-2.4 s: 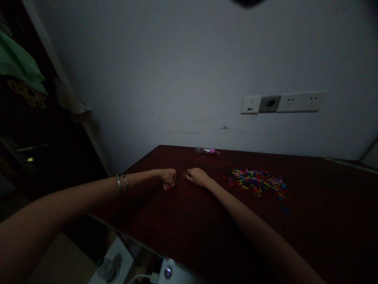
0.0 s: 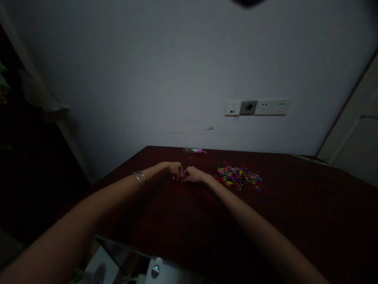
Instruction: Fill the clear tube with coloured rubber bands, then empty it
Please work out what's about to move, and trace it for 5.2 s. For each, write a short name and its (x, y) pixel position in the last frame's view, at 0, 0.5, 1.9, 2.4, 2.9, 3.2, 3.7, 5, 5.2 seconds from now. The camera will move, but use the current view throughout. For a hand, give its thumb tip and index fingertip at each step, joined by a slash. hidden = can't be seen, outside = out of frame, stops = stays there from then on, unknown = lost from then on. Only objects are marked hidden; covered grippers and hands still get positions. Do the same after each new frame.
pile of coloured rubber bands: (238, 176) (238, 176) (238, 176) (235, 175) (233, 173) (230, 173) (234, 176) (222, 177) (222, 177)
left hand: (178, 180)/(181, 179) (180, 177)/(182, 178) (191, 177)/(190, 176) (227, 172)/(222, 165) (226, 174)/(227, 171) (218, 169)/(221, 168) unknown
right hand: (186, 181)/(184, 181) (192, 178)/(188, 180) (246, 164)/(245, 163) (238, 177)/(235, 168) (235, 173)/(230, 168) (230, 167)/(228, 164) (239, 171)/(236, 164) (229, 181)/(226, 177) (231, 181)/(227, 179)

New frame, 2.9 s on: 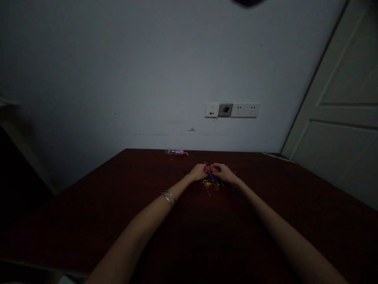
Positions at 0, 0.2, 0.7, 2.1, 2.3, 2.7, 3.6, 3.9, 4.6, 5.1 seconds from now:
clear tube with pink cap: (175, 152) (175, 152) (175, 152) (175, 152) (175, 152) (175, 152) (175, 152) (175, 152) (176, 152) (199, 149)
pile of coloured rubber bands: (211, 174) (208, 175) (212, 177) (202, 178) stops
left hand: (206, 175)/(207, 172) (199, 170)/(201, 169) unknown
right hand: (215, 174)/(210, 169) (210, 168)/(208, 165) (218, 171)/(215, 165) (209, 182)/(206, 178) (210, 182)/(207, 180) (213, 168)/(210, 165) (219, 164)/(215, 163) (235, 160)/(230, 159) (248, 168)/(245, 167) (247, 168)/(244, 167)

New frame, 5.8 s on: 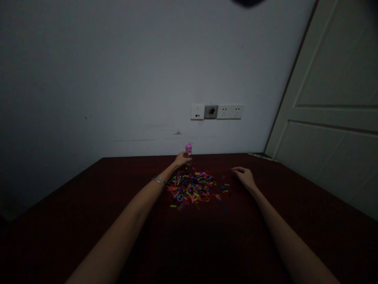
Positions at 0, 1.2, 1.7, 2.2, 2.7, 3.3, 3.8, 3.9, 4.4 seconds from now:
left hand: (192, 159)/(190, 155) (174, 161)/(173, 157) (172, 170)/(175, 168) (173, 172)/(177, 170) (173, 172)/(176, 170) (176, 174)/(176, 174) (169, 207)/(172, 205) (171, 207)/(173, 205) (171, 212)/(171, 213)

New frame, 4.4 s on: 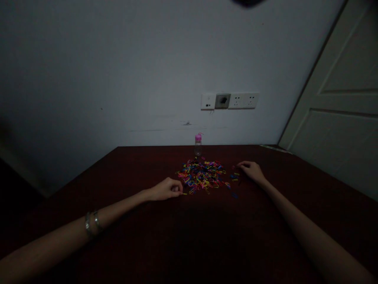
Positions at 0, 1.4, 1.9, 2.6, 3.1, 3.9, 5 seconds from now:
left hand: (182, 195)/(181, 196) (167, 154)/(169, 159) (167, 155)/(170, 159) (168, 157)/(170, 160) (169, 156)/(171, 160) (183, 185)/(178, 184) (217, 197)/(216, 196)
right hand: (241, 166)/(237, 166) (233, 171)/(228, 168) (240, 197)/(237, 192) (212, 197)/(210, 197) (217, 193)/(214, 191) (218, 190)/(212, 187) (230, 178)/(224, 175)

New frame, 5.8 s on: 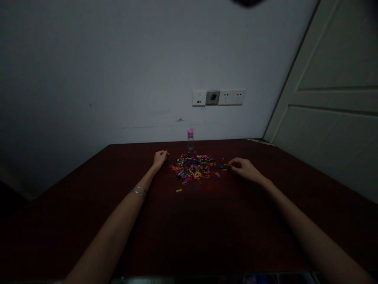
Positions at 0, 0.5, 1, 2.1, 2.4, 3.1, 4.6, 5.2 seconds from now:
pink rubber band: hidden hidden hidden hidden hidden (184, 178) (167, 188) (167, 187)
left hand: (167, 151)/(169, 155) (165, 151)/(168, 155) (165, 151)/(167, 155) (165, 151)/(168, 155) (166, 151)/(168, 154) (182, 178)/(179, 179) (167, 187)/(165, 187) (159, 155)/(161, 159)
right hand: (232, 167)/(228, 167) (233, 172)/(228, 171) (230, 172)/(229, 174) (222, 184)/(223, 183) (222, 174)/(227, 176) (223, 176)/(227, 178) (223, 177)/(225, 178) (225, 173)/(225, 173)

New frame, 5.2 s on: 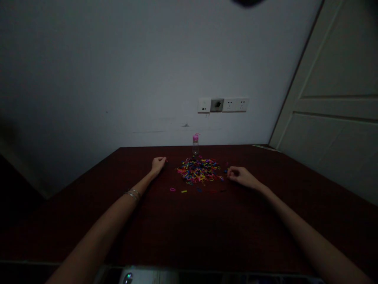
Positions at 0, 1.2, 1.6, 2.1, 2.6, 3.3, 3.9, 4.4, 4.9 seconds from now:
right hand: (229, 177)/(229, 178) (225, 172)/(225, 174) (223, 171)/(223, 172) (203, 193)/(202, 193) (224, 175)/(217, 175) (227, 178)/(222, 176) stops

